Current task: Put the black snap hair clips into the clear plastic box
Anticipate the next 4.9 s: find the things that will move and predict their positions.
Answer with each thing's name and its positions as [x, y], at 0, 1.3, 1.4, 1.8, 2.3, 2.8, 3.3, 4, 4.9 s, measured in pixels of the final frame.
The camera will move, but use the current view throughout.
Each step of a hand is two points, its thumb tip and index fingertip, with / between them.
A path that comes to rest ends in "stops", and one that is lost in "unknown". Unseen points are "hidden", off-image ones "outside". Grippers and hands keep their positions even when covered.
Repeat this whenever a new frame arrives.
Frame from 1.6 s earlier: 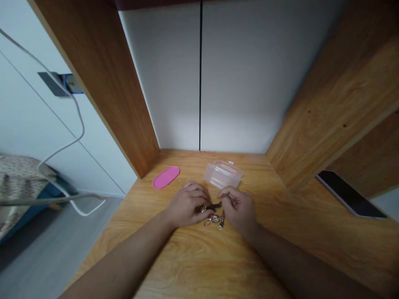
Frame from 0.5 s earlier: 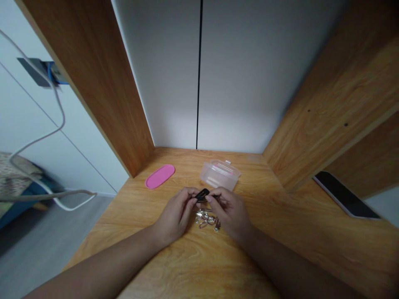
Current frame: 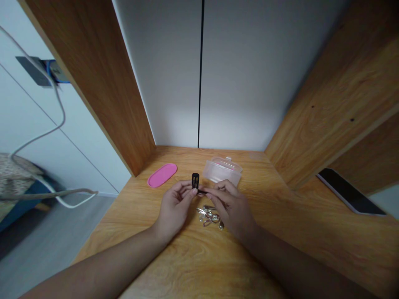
black snap hair clip: [195, 180] [197, 181] [200, 180] [201, 179] [200, 181] [204, 185] [205, 186] [209, 187] [211, 192]
black snap hair clip: [203, 192] [214, 180] [213, 180] [212, 181] [212, 182] [209, 184] [209, 185] [210, 187] [212, 191]
left hand: [200, 189]/[199, 185] [204, 195]/[203, 191] [204, 195]/[203, 192] [202, 194]/[202, 191] [203, 196]/[203, 194] [205, 200]/[209, 198] stops
right hand: [211, 195]/[202, 190] [210, 192]/[212, 189] [210, 192]/[214, 188] [211, 193]/[221, 191] [210, 193]/[217, 191] [208, 198]/[208, 193] [207, 198]/[206, 194] [207, 198]/[208, 196] [211, 198]/[209, 203]

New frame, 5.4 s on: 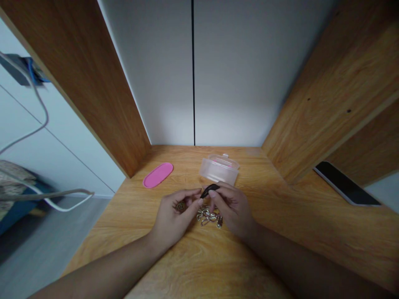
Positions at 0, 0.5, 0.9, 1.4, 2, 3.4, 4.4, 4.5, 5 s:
black snap hair clip: [209, 190] [203, 187] [191, 174] [195, 174] [202, 177] stops
black snap hair clip: [210, 189] [205, 187] [192, 173] [197, 173] [211, 178] stops
clear plastic box with hinged lid: [219, 170] [219, 170] [217, 171] [208, 170] stops
gold bow-shaped hair clip: [203, 215] [203, 215] [203, 215] [203, 215] [203, 215] [203, 215] [199, 204] [199, 203] [197, 194]
gold bow-shaped hair clip: [211, 217] [211, 217] [211, 217] [211, 217] [211, 217] [212, 214] [209, 203] [207, 202] [204, 195]
left hand: [202, 200]/[203, 191] [199, 196]/[200, 197] [188, 184]/[189, 187] [186, 181]/[187, 178] [188, 184]/[189, 171] [206, 219]/[214, 210] [205, 209]/[207, 192] [203, 209]/[205, 190] [196, 202]/[188, 182]
right hand: [211, 191]/[211, 209] [228, 178]/[231, 163] [222, 180]/[224, 172] [216, 187]/[215, 182] [218, 186]/[214, 180] [226, 183]/[225, 171] [219, 192]/[214, 190] [214, 196]/[209, 193] [205, 201]/[201, 184]

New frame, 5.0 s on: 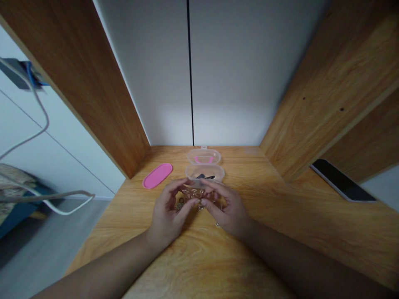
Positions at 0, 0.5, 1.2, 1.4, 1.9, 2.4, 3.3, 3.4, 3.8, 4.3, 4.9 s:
gold bow-shaped hair clip: [195, 194] [197, 192] [190, 186] [191, 185] [194, 185] stops
gold bow-shaped hair clip: [202, 194] [204, 192] [207, 187] [208, 185] [207, 186] [208, 187] [204, 187] [204, 187] [204, 188] [204, 192] [205, 196]
left hand: [194, 201]/[187, 182] [197, 198]/[199, 196] [194, 192]/[194, 192] [194, 193]/[196, 194] [197, 195]/[199, 195] [197, 194]/[200, 191] [195, 194]/[202, 188] [196, 194]/[202, 190] [193, 193]/[200, 189] [191, 190]/[198, 187] [193, 192]/[198, 186]
right hand: [204, 200]/[199, 183] [205, 197]/[202, 189] [209, 189]/[207, 180] [210, 189]/[209, 179] [209, 190]/[208, 180] [208, 191]/[208, 183] [206, 193]/[204, 181] [206, 192]/[204, 181] [205, 194]/[204, 182] [206, 193]/[204, 180] [205, 194]/[202, 179]

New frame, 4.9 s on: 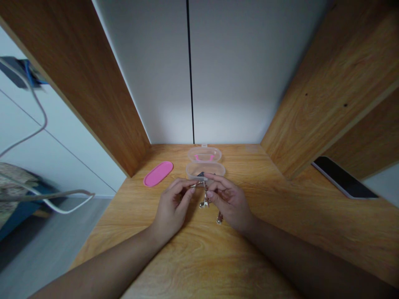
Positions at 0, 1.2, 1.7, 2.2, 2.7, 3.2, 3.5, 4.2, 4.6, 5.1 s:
gold bow-shaped hair clip: [197, 184] [197, 182] [197, 183] [197, 184] [193, 184] [195, 182] [196, 182] [201, 190] [202, 193] [203, 196]
gold bow-shaped hair clip: [206, 194] [212, 191] [212, 191] [209, 188] [209, 184] [209, 183] [209, 183] [205, 188] [205, 191] [206, 195]
left hand: [194, 190]/[199, 184] [194, 192]/[199, 186] [194, 193]/[199, 188] [196, 195]/[198, 189] [200, 194]/[198, 190] [199, 193]/[198, 184] [199, 193]/[199, 182] [204, 202]/[205, 194] [205, 205]/[206, 197] [209, 210]/[206, 203]
right hand: [206, 192]/[203, 176] [212, 191]/[202, 178] [211, 190]/[202, 183] [210, 185]/[205, 177] [209, 188]/[208, 174] [212, 183]/[209, 176] [213, 181]/[210, 178] [209, 187]/[205, 182] [209, 187]/[204, 182] [208, 189]/[205, 188]

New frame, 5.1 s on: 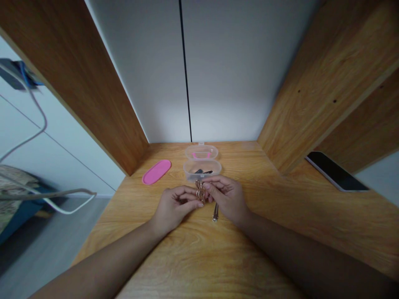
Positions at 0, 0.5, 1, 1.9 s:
gold bow-shaped hair clip: [199, 191] [199, 192] [196, 188] [204, 182]
gold bow-shaped hair clip: [202, 190] [202, 192] [199, 189] [206, 183]
left hand: [205, 204]/[202, 198] [206, 206]/[200, 202] [201, 195]/[196, 194] [201, 203]/[197, 182]
right hand: [204, 184]/[201, 184] [203, 186]/[202, 187] [197, 196]/[195, 178] [204, 187]/[204, 181]

